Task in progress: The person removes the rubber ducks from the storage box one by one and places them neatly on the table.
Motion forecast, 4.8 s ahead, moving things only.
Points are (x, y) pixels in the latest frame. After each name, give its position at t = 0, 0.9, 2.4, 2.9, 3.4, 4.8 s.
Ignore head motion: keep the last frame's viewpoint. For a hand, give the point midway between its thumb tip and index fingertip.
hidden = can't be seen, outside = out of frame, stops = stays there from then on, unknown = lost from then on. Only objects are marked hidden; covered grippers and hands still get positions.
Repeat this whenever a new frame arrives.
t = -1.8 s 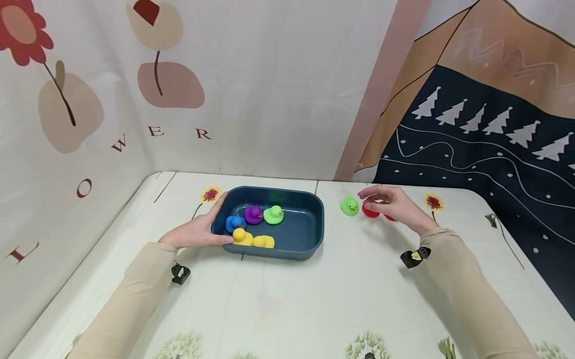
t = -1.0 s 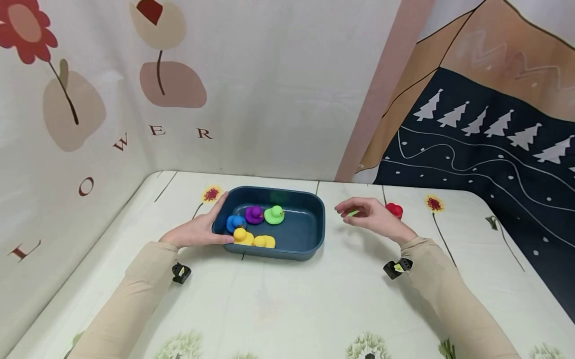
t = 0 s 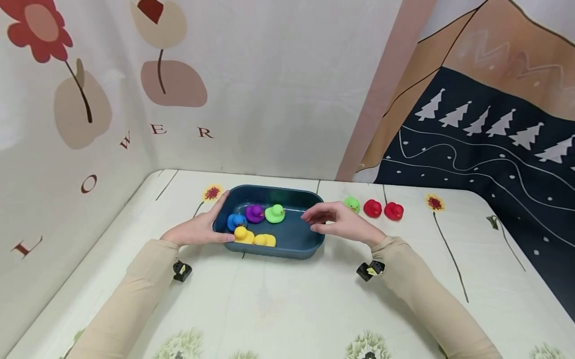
yellow rubber duck: (265, 240) (265, 240) (262, 241) (262, 238) (273, 234) (313, 219)
right hand: (299, 224) (264, 239) (251, 244) (252, 239) (265, 232) (307, 216)

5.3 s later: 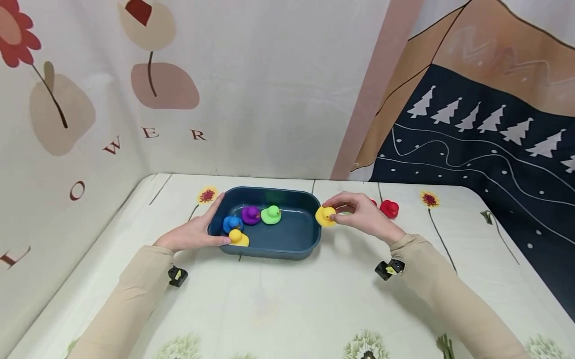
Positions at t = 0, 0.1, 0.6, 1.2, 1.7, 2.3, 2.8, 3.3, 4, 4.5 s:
yellow rubber duck: (326, 216) (329, 217) (343, 216) (366, 215) (385, 208) (404, 200) (410, 198) (412, 201) (410, 210) (407, 210)
right hand: (319, 212) (323, 212) (339, 212) (363, 210) (383, 204) (404, 194) (410, 194) (411, 197) (409, 205) (407, 207)

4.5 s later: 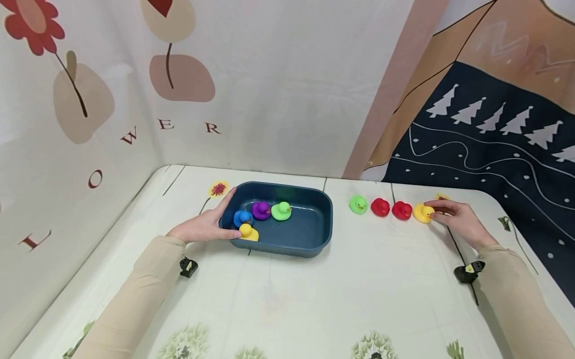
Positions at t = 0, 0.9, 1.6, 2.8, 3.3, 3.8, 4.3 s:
right hand: (421, 209) (426, 201) (418, 197) (386, 204) (371, 207) (352, 213) (335, 213)

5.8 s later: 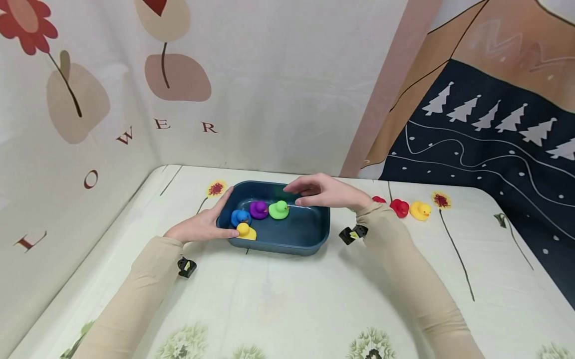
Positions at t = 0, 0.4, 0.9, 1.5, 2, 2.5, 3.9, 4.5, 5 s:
green rubber duck: (279, 209) (279, 209) (279, 209) (278, 211) (278, 216) (276, 214) (279, 204) (294, 204) (303, 207)
right hand: (283, 198) (271, 193) (268, 195) (270, 207) (272, 212) (270, 210) (273, 200) (288, 202) (298, 204)

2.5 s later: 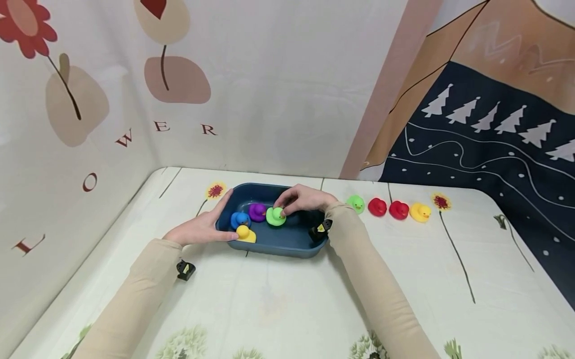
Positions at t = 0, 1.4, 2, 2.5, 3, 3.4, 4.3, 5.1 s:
green rubber duck: (276, 216) (279, 206) (294, 206) (303, 209) (313, 210) (325, 207) (355, 212) (358, 223)
right hand: (270, 212) (272, 202) (288, 204) (298, 206) (309, 207) (322, 203) (352, 210) (356, 219)

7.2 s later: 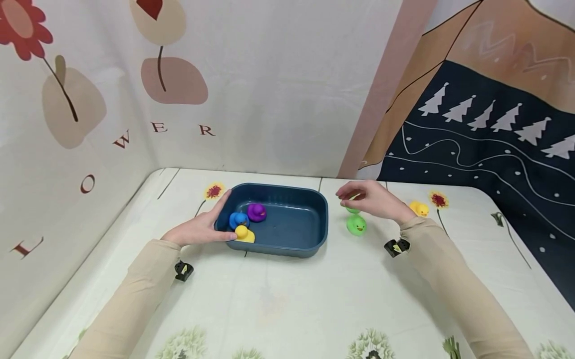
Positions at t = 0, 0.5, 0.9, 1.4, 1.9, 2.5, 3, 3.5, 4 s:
right hand: (332, 201) (310, 201) (291, 199) (271, 195) (256, 189) (250, 192) (249, 200) (250, 209) (250, 207)

